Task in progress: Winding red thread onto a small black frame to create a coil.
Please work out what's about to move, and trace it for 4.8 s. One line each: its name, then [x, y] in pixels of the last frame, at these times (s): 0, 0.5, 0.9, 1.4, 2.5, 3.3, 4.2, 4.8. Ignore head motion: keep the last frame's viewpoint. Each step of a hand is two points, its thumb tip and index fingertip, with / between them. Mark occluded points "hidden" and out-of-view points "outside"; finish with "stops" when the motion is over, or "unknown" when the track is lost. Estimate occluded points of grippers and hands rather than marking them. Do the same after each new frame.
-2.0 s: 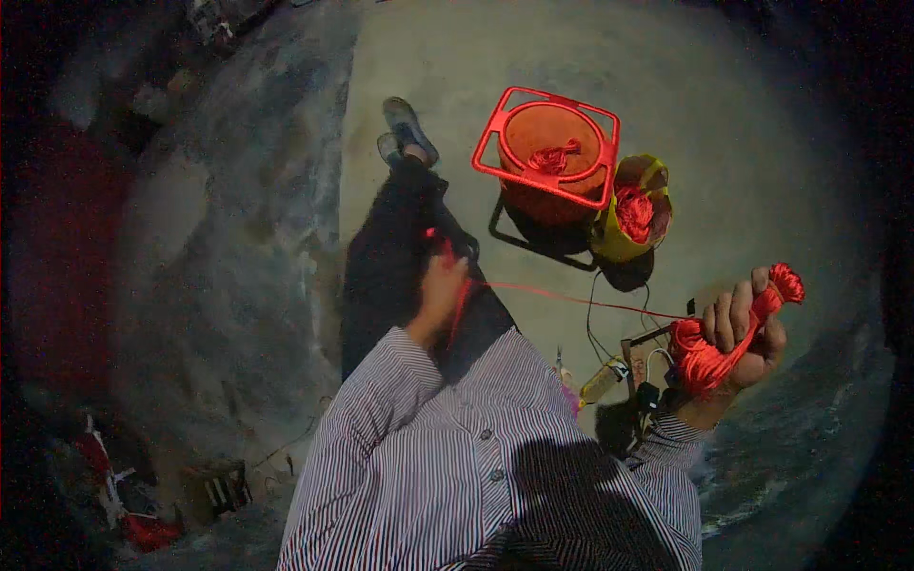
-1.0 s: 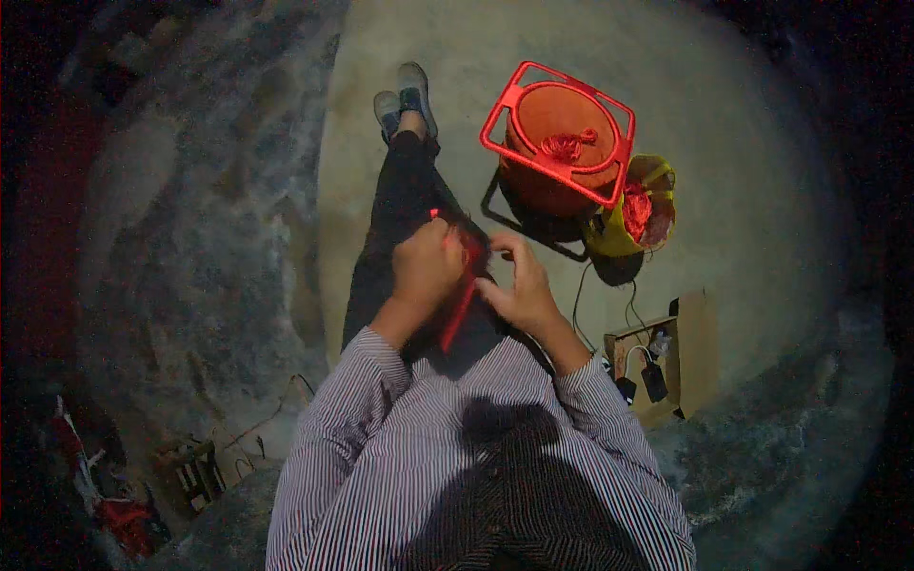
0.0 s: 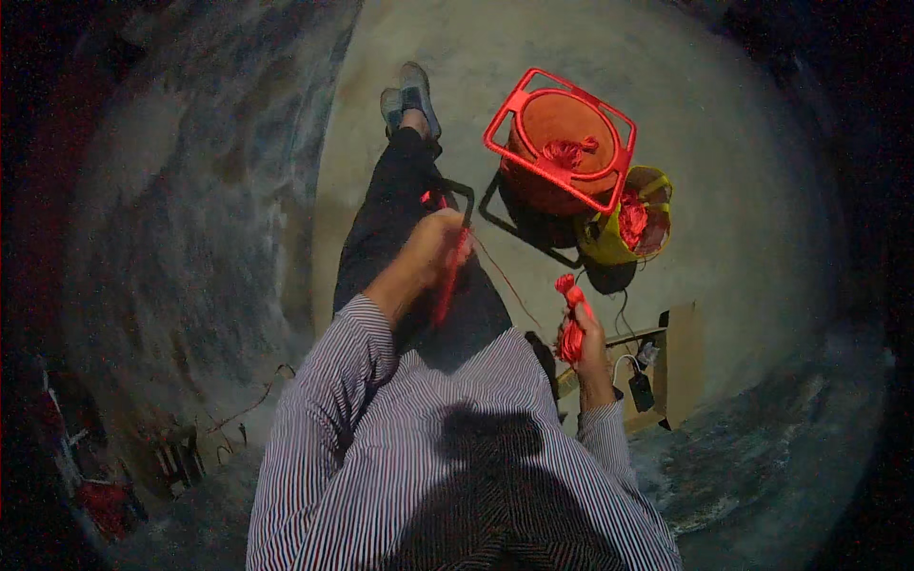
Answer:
red thread bundle: [571, 320] [491, 282] [439, 212] [531, 241] [642, 465] [470, 255] [567, 361] [499, 273]
small black frame partly wrapped in red thread: [447, 246] [459, 235] [467, 237] [461, 239] [463, 260] [455, 258] [461, 253] [451, 243]
left hand: [461, 215]/[467, 224] [496, 285]/[498, 252] [465, 224]/[478, 200] [487, 257]/[481, 235] [482, 282]/[480, 263] [467, 230]/[461, 230] [478, 242]/[481, 247] [505, 298]/[513, 252]
right hand: [576, 309]/[564, 306] [512, 284]/[478, 290] [488, 240]/[490, 208] [558, 240]/[562, 227] [590, 508]/[579, 489] [479, 266]/[483, 245] [566, 352]/[561, 349] [545, 266]/[507, 264]

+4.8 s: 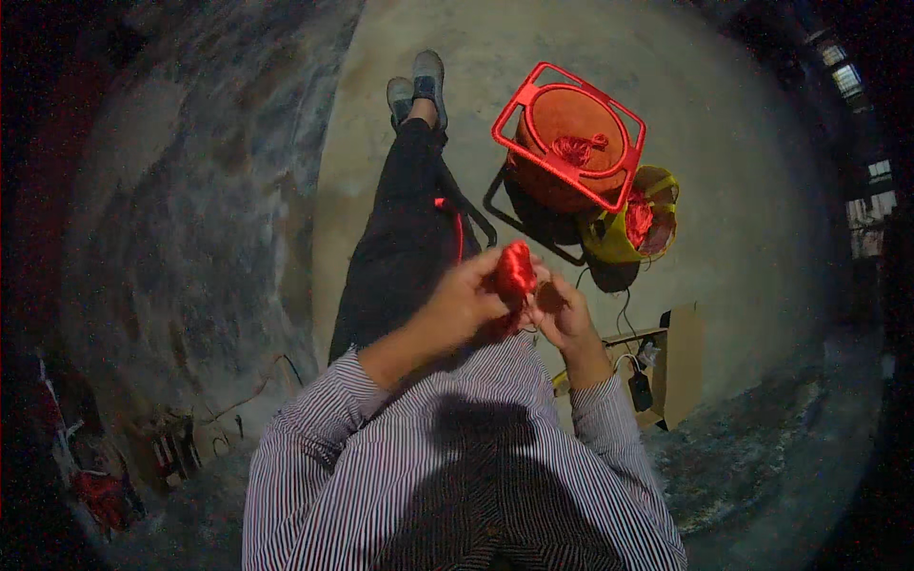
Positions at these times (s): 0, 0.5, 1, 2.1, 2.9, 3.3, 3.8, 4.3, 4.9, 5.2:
red thread bundle: [514, 281] [463, 238] [531, 393] [722, 561] [485, 255] [621, 313] [581, 361] [513, 244] [516, 239] [550, 415]
left hand: [522, 309]/[528, 259] [473, 253]/[483, 227] [484, 282]/[482, 255] [496, 281]/[493, 261] [476, 221]/[471, 219] [484, 217]/[484, 240] [483, 236]/[477, 240] [509, 270]/[521, 230] [477, 250]/[478, 221] [483, 275]/[483, 247]
right hand: [558, 270]/[518, 268] [491, 259]/[496, 226] [573, 404]/[566, 371] [718, 536]/[684, 543] [498, 268]/[500, 241] [648, 301]/[615, 281] [586, 346]/[577, 342] [531, 285]/[499, 288] [539, 260]/[550, 237] [624, 406]/[581, 382]

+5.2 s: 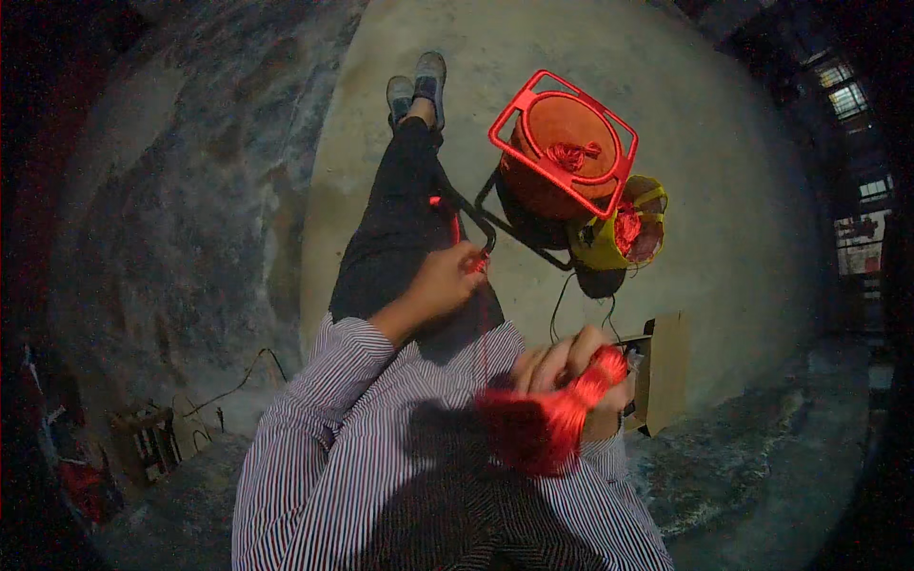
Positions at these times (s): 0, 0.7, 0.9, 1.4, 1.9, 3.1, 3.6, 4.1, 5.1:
red thread bundle: [554, 411] [526, 302] [490, 255] [535, 252] [568, 365] [509, 232] [504, 409] [521, 277] [618, 334]
left hand: [480, 277]/[480, 250] [454, 215]/[462, 220] [467, 226]/[461, 231] [469, 214]/[472, 236] [483, 242]/[484, 247] [474, 251]/[472, 219] [483, 278]/[482, 250] [460, 216]/[461, 223] [488, 237]/[487, 248]
right hand: [624, 401]/[582, 380] [532, 322]/[538, 295] [494, 262]/[496, 243] [570, 255]/[565, 238] [576, 340]/[571, 331] [522, 246]/[532, 231] [527, 412]/[507, 369] [536, 288]/[534, 262] [646, 305]/[624, 305]

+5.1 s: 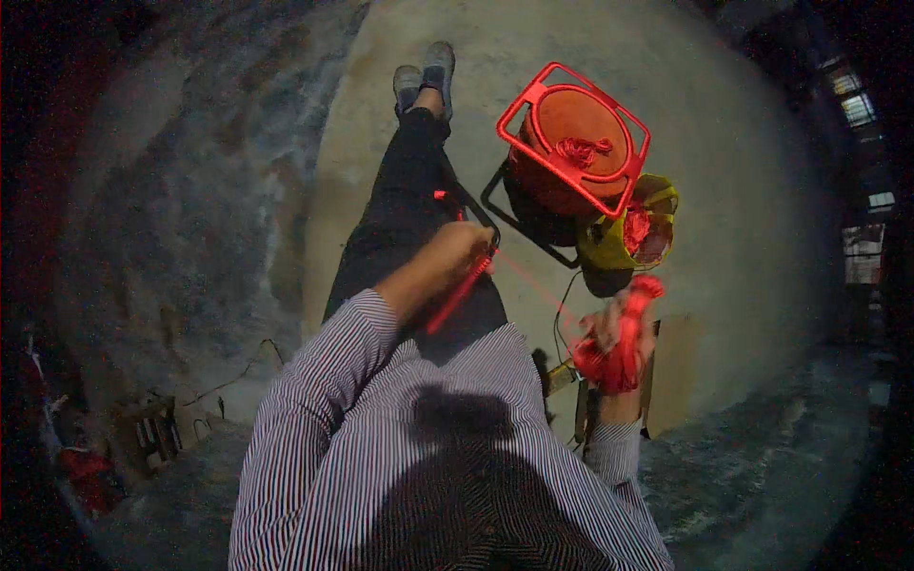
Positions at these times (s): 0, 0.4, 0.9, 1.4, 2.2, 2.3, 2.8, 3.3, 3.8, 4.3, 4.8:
red thread bundle: [623, 340] [603, 334] [482, 259] [505, 243] [651, 497] [660, 455] [471, 253] [679, 305] [568, 354] [503, 271] [493, 247]
small black frame partly wrapped in red thread: [461, 253] [462, 252] [458, 273] [458, 262] [460, 251] [461, 254] [458, 257] [459, 261] [456, 252] [461, 253] [458, 260]
left hand: [493, 235]/[492, 246] [485, 266]/[476, 259] [465, 258]/[488, 231] [472, 257]/[476, 228] [485, 255]/[478, 242] [480, 230]/[477, 229] [458, 210]/[451, 218] [485, 236]/[472, 244] [472, 251]/[465, 253] [495, 283]/[508, 252] [468, 255]/[465, 233]
right hand: [652, 311]/[631, 311] [637, 315]/[615, 314] [546, 266]/[527, 255] [516, 258]/[521, 233] [697, 494]/[682, 482] [696, 452]/[689, 434] [482, 268]/[488, 245] [696, 284]/[684, 278] [580, 332]/[563, 334] [566, 278]/[522, 278] [512, 258]/[518, 239]

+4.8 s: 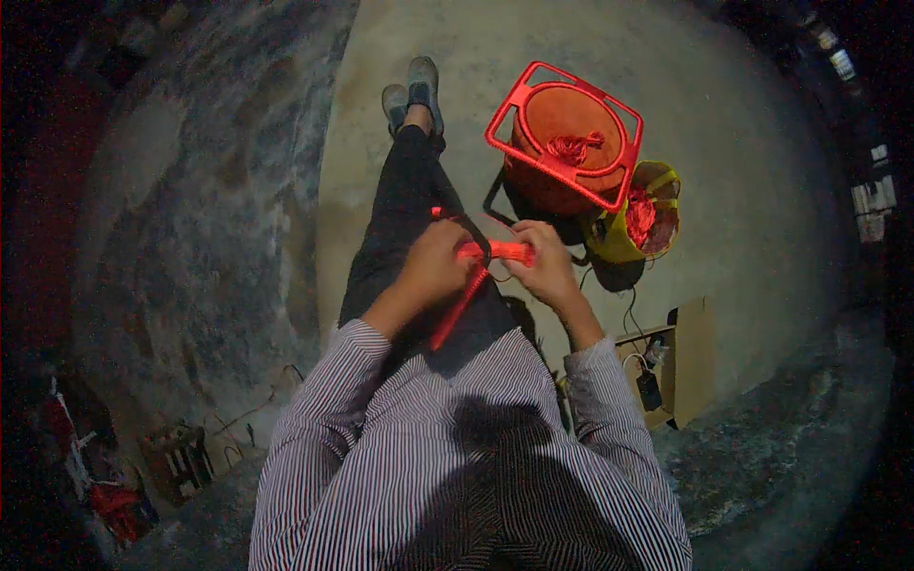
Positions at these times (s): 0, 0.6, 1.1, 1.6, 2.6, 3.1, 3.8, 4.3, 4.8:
red thread bundle: [493, 251] [538, 427] [582, 497] [504, 274] [613, 362] [515, 337] [473, 259] [532, 227] [541, 422]
left hand: [469, 262]/[464, 241] [485, 276]/[480, 261] [488, 278]/[482, 259] [453, 228]/[460, 242] [470, 226]/[475, 258] [523, 342]/[526, 306] [454, 260]/[453, 235] [478, 280]/[473, 262] [499, 277]/[494, 266]
right hand: [514, 260]/[517, 241] [573, 455]/[555, 395] [647, 484]/[568, 485] [513, 288]/[509, 259] [624, 334]/[613, 327] [530, 324]/[502, 316] [485, 278]/[494, 253] [555, 236]/[559, 217] [542, 410]/[518, 370]

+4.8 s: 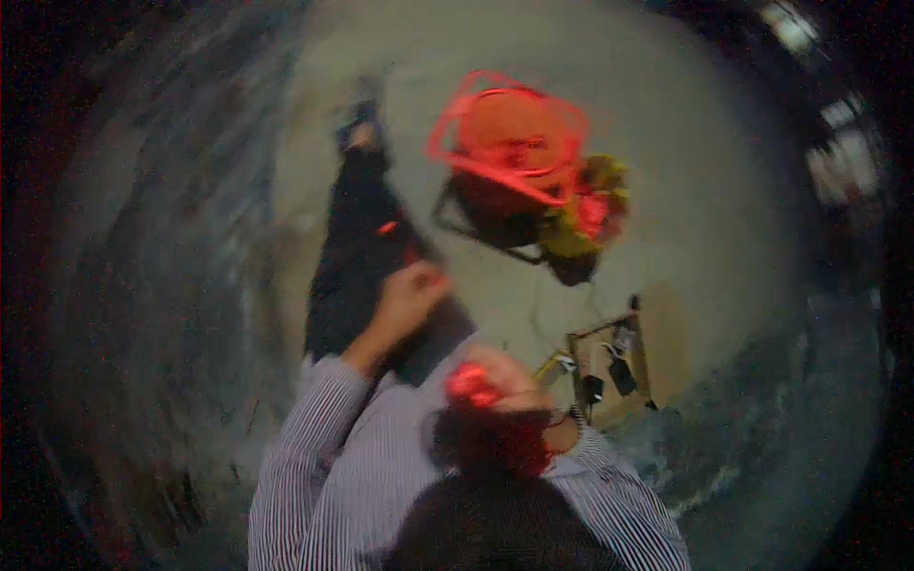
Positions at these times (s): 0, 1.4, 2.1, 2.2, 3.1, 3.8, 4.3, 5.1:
red thread bundle: [496, 414] [414, 271] [517, 356] [578, 334] [387, 274] [601, 318] [478, 318] [515, 344]
small black frame partly wrapped in red thread: [413, 276] [397, 294] [400, 292] [398, 292] [410, 307] [413, 299] [417, 273] [411, 288]
left hand: [444, 288]/[437, 279] [386, 256]/[394, 264] [391, 255]/[403, 283] [389, 260]/[396, 286] [399, 285]/[405, 264] [436, 305]/[439, 304] [442, 306]/[442, 298] [448, 295]/[435, 266]
right hand: [493, 403]/[467, 371] [419, 284]/[418, 262] [537, 320]/[521, 328] [596, 323]/[581, 317] [462, 279]/[452, 275] [641, 300]/[622, 285] [460, 305]/[451, 295] [529, 362]/[501, 337]

